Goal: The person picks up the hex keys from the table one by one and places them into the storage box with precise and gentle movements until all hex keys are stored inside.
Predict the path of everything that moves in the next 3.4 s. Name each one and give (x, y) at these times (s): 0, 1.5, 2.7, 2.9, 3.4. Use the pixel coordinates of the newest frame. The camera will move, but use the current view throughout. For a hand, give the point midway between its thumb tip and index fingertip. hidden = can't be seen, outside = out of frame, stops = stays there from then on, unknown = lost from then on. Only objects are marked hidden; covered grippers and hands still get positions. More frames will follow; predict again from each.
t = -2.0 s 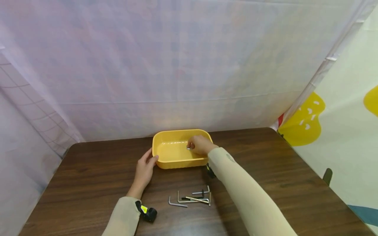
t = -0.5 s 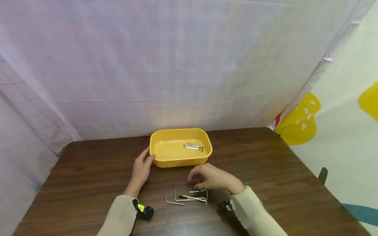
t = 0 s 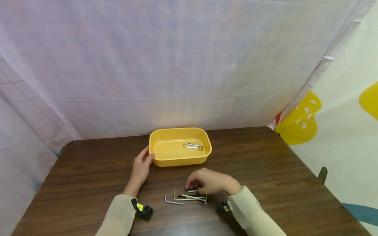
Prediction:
short silver hex key: (195, 191) (198, 185) (197, 182) (197, 182) (193, 162)
right hand: (199, 187) (203, 184) (201, 181) (201, 179) (197, 161)

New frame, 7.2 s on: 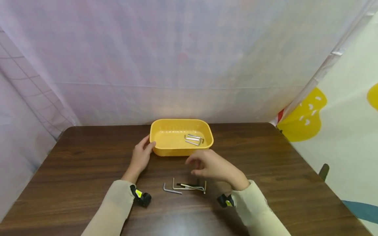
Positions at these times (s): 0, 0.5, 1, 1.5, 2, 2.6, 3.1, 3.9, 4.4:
long brass-colored hex key: (193, 187) (193, 187) (192, 187) (192, 185) (192, 185) (192, 181) (191, 175) (193, 146) (189, 139)
right hand: (195, 167) (196, 179) (197, 187) (198, 184) (199, 183) (198, 178) (195, 172) (193, 145) (188, 135)

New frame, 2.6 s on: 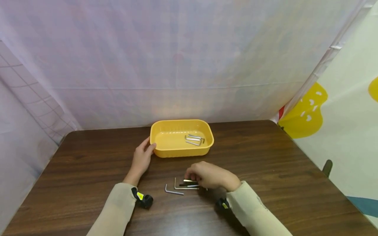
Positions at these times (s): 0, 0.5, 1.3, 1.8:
long brass-colored hex key: (194, 182) (192, 176) (193, 147) (189, 139)
right hand: (200, 178) (196, 172) (193, 145) (188, 136)

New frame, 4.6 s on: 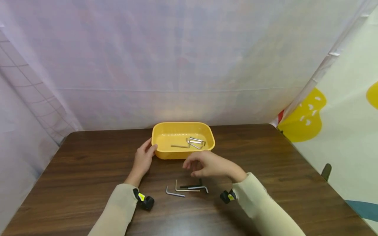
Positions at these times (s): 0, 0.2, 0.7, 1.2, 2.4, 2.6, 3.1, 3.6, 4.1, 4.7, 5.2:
silver hex key: (198, 187) (198, 187) (198, 187) (195, 189) (195, 185) (195, 186) (195, 183) (195, 171) (192, 152) (186, 138) (184, 139)
right hand: (194, 170) (197, 176) (202, 185) (201, 186) (200, 186) (200, 185) (201, 183) (198, 170) (195, 151) (189, 138) (186, 139)

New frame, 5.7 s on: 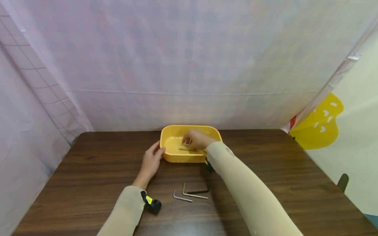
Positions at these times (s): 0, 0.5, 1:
right hand: (191, 144) (193, 141) (197, 149)

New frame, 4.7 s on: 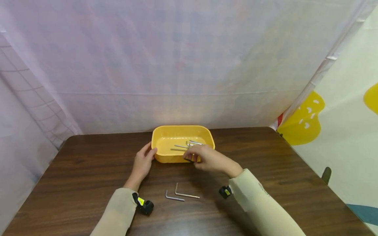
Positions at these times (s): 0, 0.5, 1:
black hex key: (193, 161) (192, 144) (189, 142)
right hand: (196, 159) (194, 143) (191, 142)

